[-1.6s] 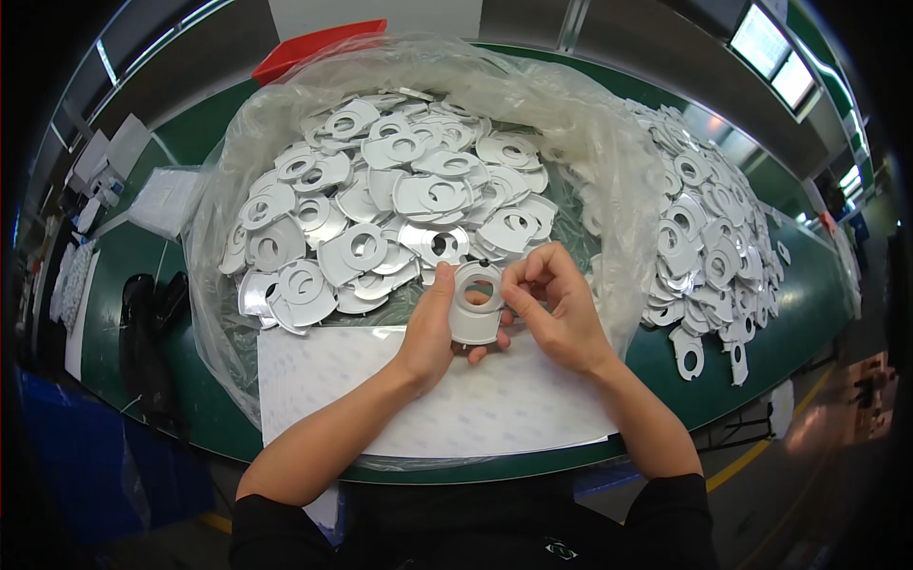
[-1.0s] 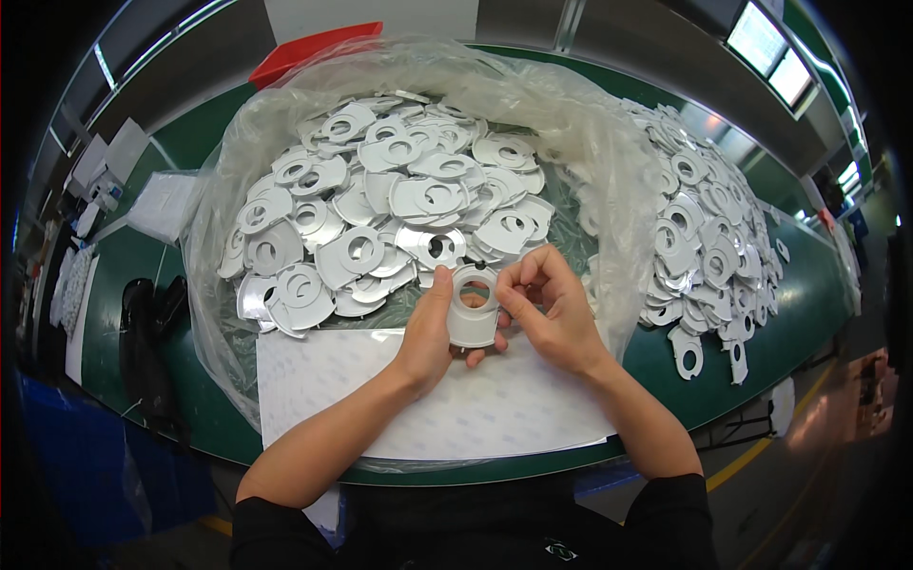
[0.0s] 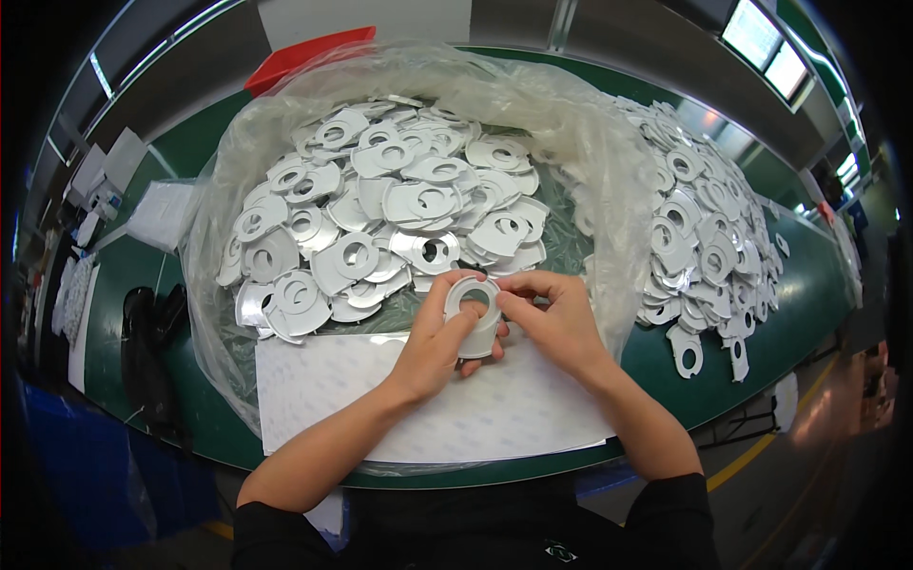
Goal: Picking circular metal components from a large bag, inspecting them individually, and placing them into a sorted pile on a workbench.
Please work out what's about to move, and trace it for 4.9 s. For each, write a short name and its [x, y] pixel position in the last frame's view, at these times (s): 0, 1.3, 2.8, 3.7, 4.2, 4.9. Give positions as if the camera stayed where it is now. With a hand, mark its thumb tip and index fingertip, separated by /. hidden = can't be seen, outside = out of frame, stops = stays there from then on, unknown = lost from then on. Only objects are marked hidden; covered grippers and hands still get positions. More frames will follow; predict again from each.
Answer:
white sticker backing sheet: [435, 399] [435, 399] [426, 379] [424, 393] stops
heap of white metal plates: [382, 212] [382, 212] [382, 212] [372, 211] [392, 228] [385, 223]
translucent ring sticker: [472, 302] [487, 316] hidden hidden hidden hidden
left hand: [477, 306]/[484, 282] [442, 268]/[495, 281] [309, 411]/[285, 356] [323, 157]/[316, 155] [351, 102]/[354, 119] [303, 227]/[299, 203]
right hand: [503, 298]/[495, 285] [511, 309]/[523, 309] [579, 408]/[602, 370] [422, 166]/[445, 127] [372, 111]/[393, 114] [340, 221]/[331, 172]

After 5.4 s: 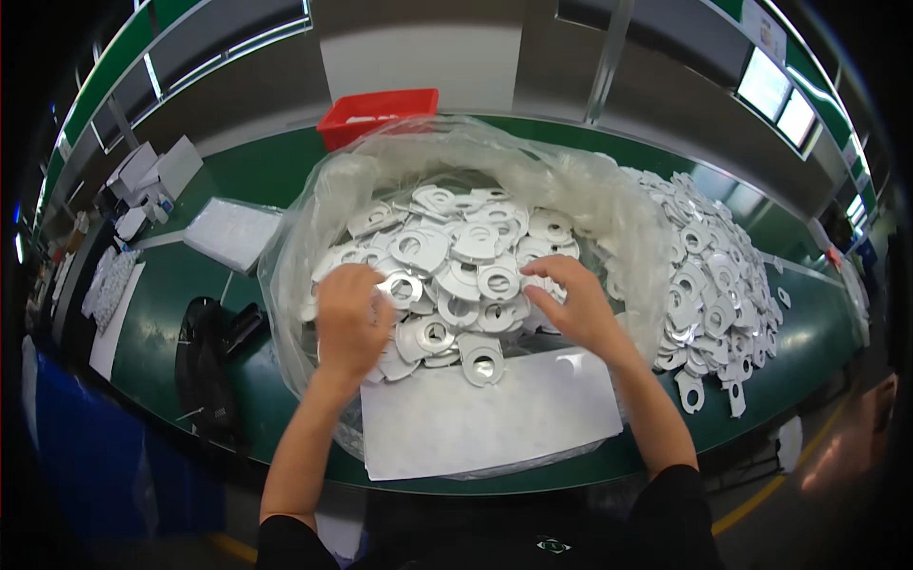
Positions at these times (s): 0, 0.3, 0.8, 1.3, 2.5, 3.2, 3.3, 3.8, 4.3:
white metal plate with round hole: hidden hidden [436, 250] [440, 286] [463, 348] [483, 352] [486, 355] [486, 365] [482, 368]
left hand: [395, 309]/[393, 284] [482, 349]/[486, 299] [417, 303]/[422, 277] [432, 309]/[427, 254] [473, 345]/[464, 343] [452, 320]/[504, 341] [456, 320]/[508, 343] [456, 328]/[512, 353] [481, 337]/[509, 362]
right hand: [527, 292]/[527, 273] [526, 316]/[519, 294] [482, 393]/[486, 375] [491, 397]/[496, 378] [484, 416]/[490, 400] [541, 350]/[542, 352] [534, 331]/[530, 333] [558, 313]/[543, 320] [543, 322]/[531, 328]

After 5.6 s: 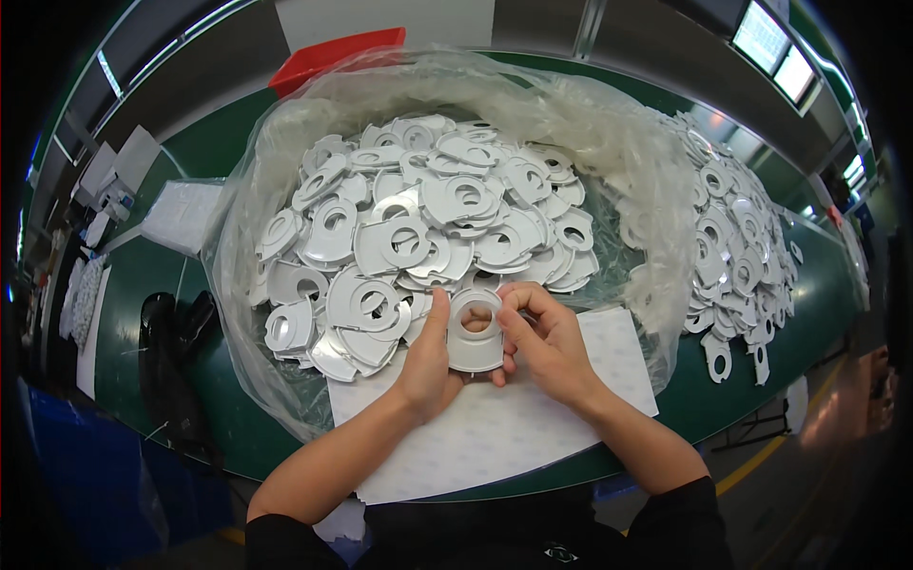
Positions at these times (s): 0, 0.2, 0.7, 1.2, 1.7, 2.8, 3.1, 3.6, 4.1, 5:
white metal plate with round hole: [474, 334] [474, 332] [475, 332] [475, 332] [482, 343] [485, 352] [524, 299] hidden hidden hidden
white metal plate with round hole: [392, 245] [392, 245] [392, 245] [392, 245] [392, 245] [392, 245] [392, 245] [392, 245] [455, 295] [483, 319]
translucent ring sticker: [476, 313] [476, 315] [477, 316] [475, 317] [487, 329] [492, 336] [540, 283] hidden hidden hidden
right hand: [502, 315]/[499, 324] [501, 314]/[498, 323] [499, 316]/[500, 324] [500, 324]/[512, 307] [511, 316]/[511, 306] [516, 322]/[522, 322] [585, 263]/[575, 266] [565, 304]/[563, 280] [503, 424]/[495, 396] [545, 307]/[557, 290]

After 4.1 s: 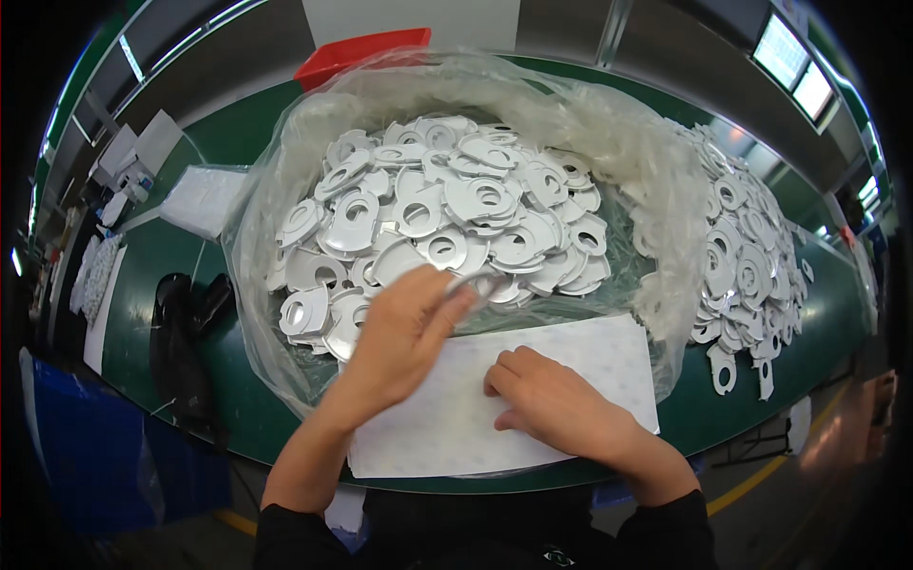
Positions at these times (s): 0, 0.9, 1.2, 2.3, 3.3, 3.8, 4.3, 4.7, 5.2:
white metal plate with round hole: [468, 289] [494, 316] [498, 318] [498, 318] [505, 329] [508, 346] [502, 343] [678, 201] hidden
white metal plate with round hole: hidden [403, 294] [403, 294] [403, 294] [403, 294] [403, 294] [403, 294] [396, 284] [387, 271]
translucent ring sticker: hidden [530, 299] [502, 301] [499, 302] [506, 317] [513, 332] [507, 329] hidden hidden
left hand: [458, 304]/[461, 297] [455, 282]/[511, 296] [461, 283]/[520, 300] [467, 284]/[513, 303] [509, 328]/[526, 317] [473, 295]/[535, 327] [457, 279]/[525, 329] [472, 306]/[460, 277] [413, 308]/[398, 303]
right hand: [507, 421]/[501, 393] [554, 306]/[568, 290] [527, 304]/[536, 291] [518, 310]/[528, 296] [530, 309]/[526, 300] [514, 318]/[551, 322] [528, 335]/[544, 322] [704, 239]/[693, 229] [518, 413]/[508, 385]

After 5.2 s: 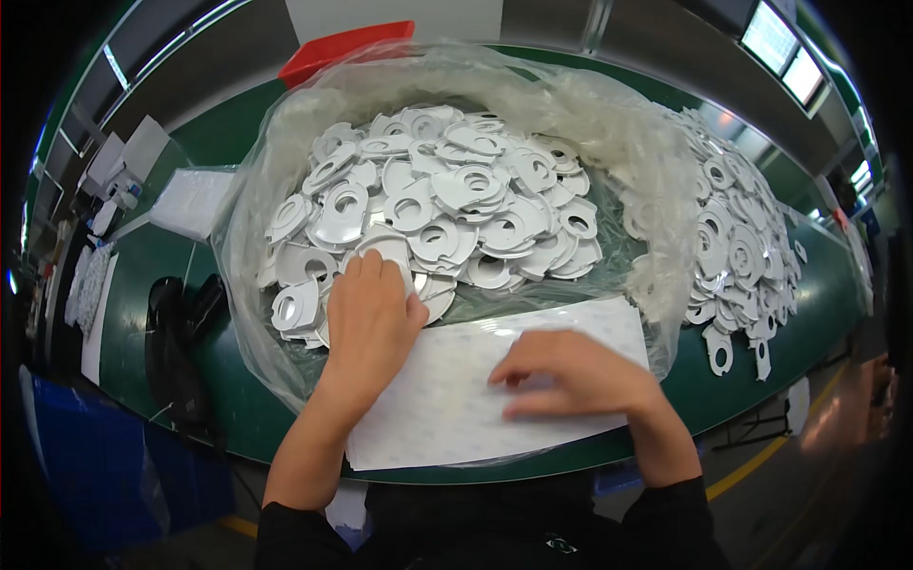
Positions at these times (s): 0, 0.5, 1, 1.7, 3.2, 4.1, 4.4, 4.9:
white metal plate with round hole: [382, 261] [449, 294] [485, 301] [498, 322] [489, 316] stops
translucent ring sticker: hidden hidden hidden [531, 270] [491, 301] stops
left hand: [409, 298]/[394, 292] [404, 246]/[462, 278] [449, 267]/[497, 284] [487, 286]/[512, 299] [441, 269]/[520, 300] unknown
right hand: [518, 399]/[506, 371] [507, 422]/[499, 403] [517, 427]/[509, 419] [558, 273]/[570, 264] [518, 299]/[526, 288] [515, 301]/[526, 289] [515, 299]/[526, 290] [520, 308]/[523, 294]

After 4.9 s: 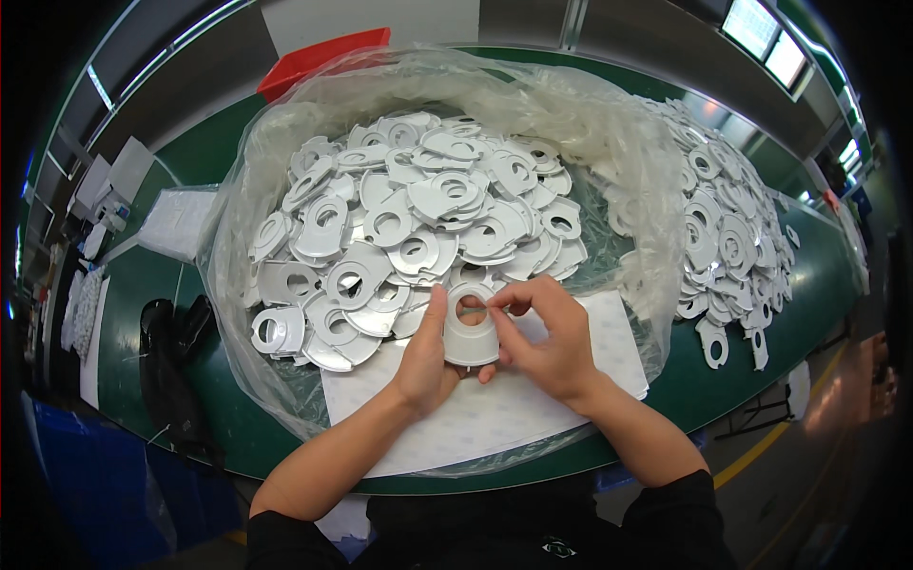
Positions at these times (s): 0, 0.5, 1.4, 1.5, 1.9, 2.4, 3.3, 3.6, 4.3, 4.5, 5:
white metal plate with round hole: [469, 325] [475, 328] [486, 341] [485, 342] [484, 343] hidden hidden hidden hidden hidden hidden
white metal plate with round hole: [357, 275] [357, 275] [357, 275] [357, 275] [357, 275] [362, 270] [423, 299] [457, 309] [463, 321] stops
translucent ring sticker: [471, 309] [475, 313] [490, 326] [490, 327] [490, 331] hidden hidden hidden hidden hidden hidden
left hand: [430, 284]/[489, 310] [480, 318]/[491, 294] [439, 284]/[505, 296] [435, 283]/[505, 298] [447, 280]/[512, 306] [380, 285]/[344, 268] [365, 256]/[431, 275] [416, 275]/[466, 293] [418, 278]/[492, 303] stops
right hand: [502, 315]/[504, 301] [514, 303]/[509, 280] [493, 340]/[528, 320] [502, 336]/[525, 320] [505, 310]/[520, 318] [720, 205]/[708, 186] [471, 411]/[465, 393] [477, 420]/[468, 409] [490, 307]/[504, 301] [490, 309]/[505, 303] [489, 311]/[510, 305]

